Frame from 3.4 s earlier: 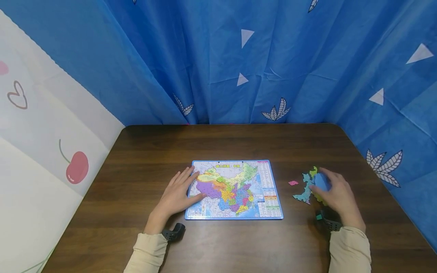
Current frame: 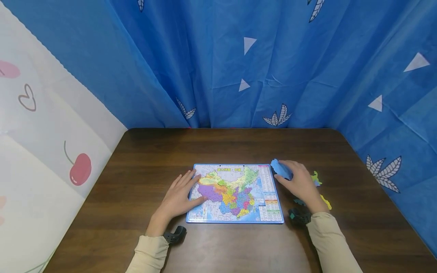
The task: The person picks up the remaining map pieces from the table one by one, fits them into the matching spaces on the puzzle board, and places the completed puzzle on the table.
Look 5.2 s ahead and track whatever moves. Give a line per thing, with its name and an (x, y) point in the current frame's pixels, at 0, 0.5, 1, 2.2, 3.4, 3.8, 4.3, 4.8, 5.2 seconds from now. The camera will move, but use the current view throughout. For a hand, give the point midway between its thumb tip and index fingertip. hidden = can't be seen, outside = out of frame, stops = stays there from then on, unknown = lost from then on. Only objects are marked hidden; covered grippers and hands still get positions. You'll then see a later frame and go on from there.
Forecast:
large light blue map piece: (281, 169) (273, 169) (263, 169) (245, 168) (229, 166) (227, 167) (221, 170) stops
right hand: (279, 170) (272, 170) (261, 171) (243, 171) (228, 167) (225, 168) (220, 171) stops

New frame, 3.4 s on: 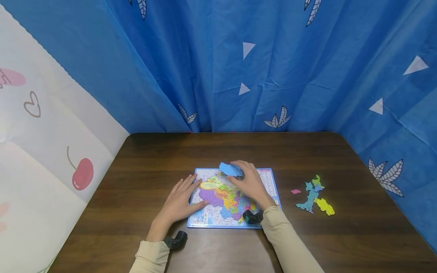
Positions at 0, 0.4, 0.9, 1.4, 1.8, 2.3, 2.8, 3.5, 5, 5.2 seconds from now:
large light blue map piece: (230, 170) (228, 171) (222, 174) (221, 174) (220, 175) (218, 175) (214, 179) (210, 182) stops
right hand: (229, 171) (226, 172) (221, 175) (219, 176) (218, 177) (216, 177) (213, 181) (211, 187) stops

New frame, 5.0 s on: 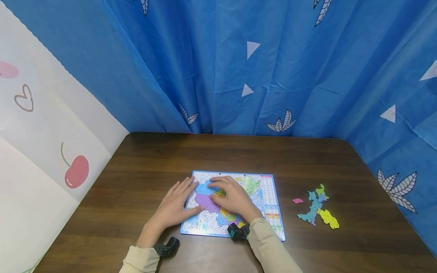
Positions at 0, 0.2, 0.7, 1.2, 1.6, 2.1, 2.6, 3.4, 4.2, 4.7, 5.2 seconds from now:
right hand: (207, 193) (210, 191) (212, 189) (212, 191) (213, 191) (211, 194) (211, 193) (213, 191) (222, 192) (231, 197) (239, 199)

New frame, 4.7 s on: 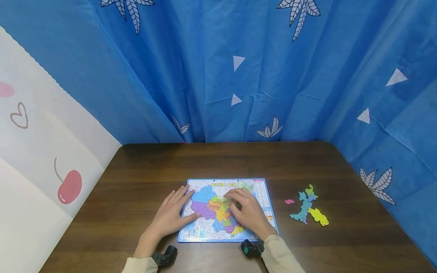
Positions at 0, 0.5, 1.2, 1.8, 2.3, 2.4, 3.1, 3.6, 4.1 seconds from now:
long teal map piece: (304, 211) (304, 211) (304, 211) (304, 211) (304, 211) (304, 211) (304, 211) (296, 191) (295, 213)
right hand: (226, 202) (234, 203) (250, 198) (269, 189) (286, 185) (289, 185) (297, 190) stops

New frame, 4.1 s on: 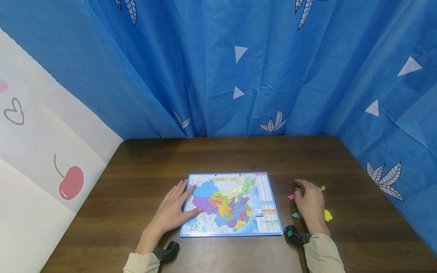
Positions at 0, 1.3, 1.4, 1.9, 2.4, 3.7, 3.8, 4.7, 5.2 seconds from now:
long teal map piece: (298, 213) (283, 198) (282, 198) (280, 194) (279, 191) (273, 186) (273, 186) (263, 181) (261, 179)
right hand: (299, 187) (286, 189) (280, 194) (276, 198) (276, 195) (269, 188) (268, 188) (260, 181) (259, 184)

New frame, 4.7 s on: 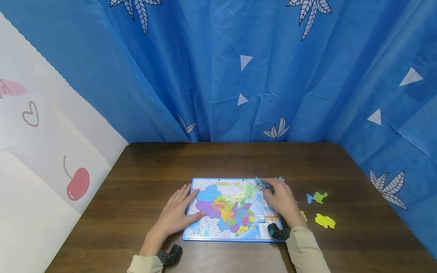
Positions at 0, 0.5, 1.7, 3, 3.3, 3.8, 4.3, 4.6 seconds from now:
right hand: (263, 186) (261, 189) (262, 189) (255, 192) (253, 192) (253, 192) (249, 194) (247, 195)

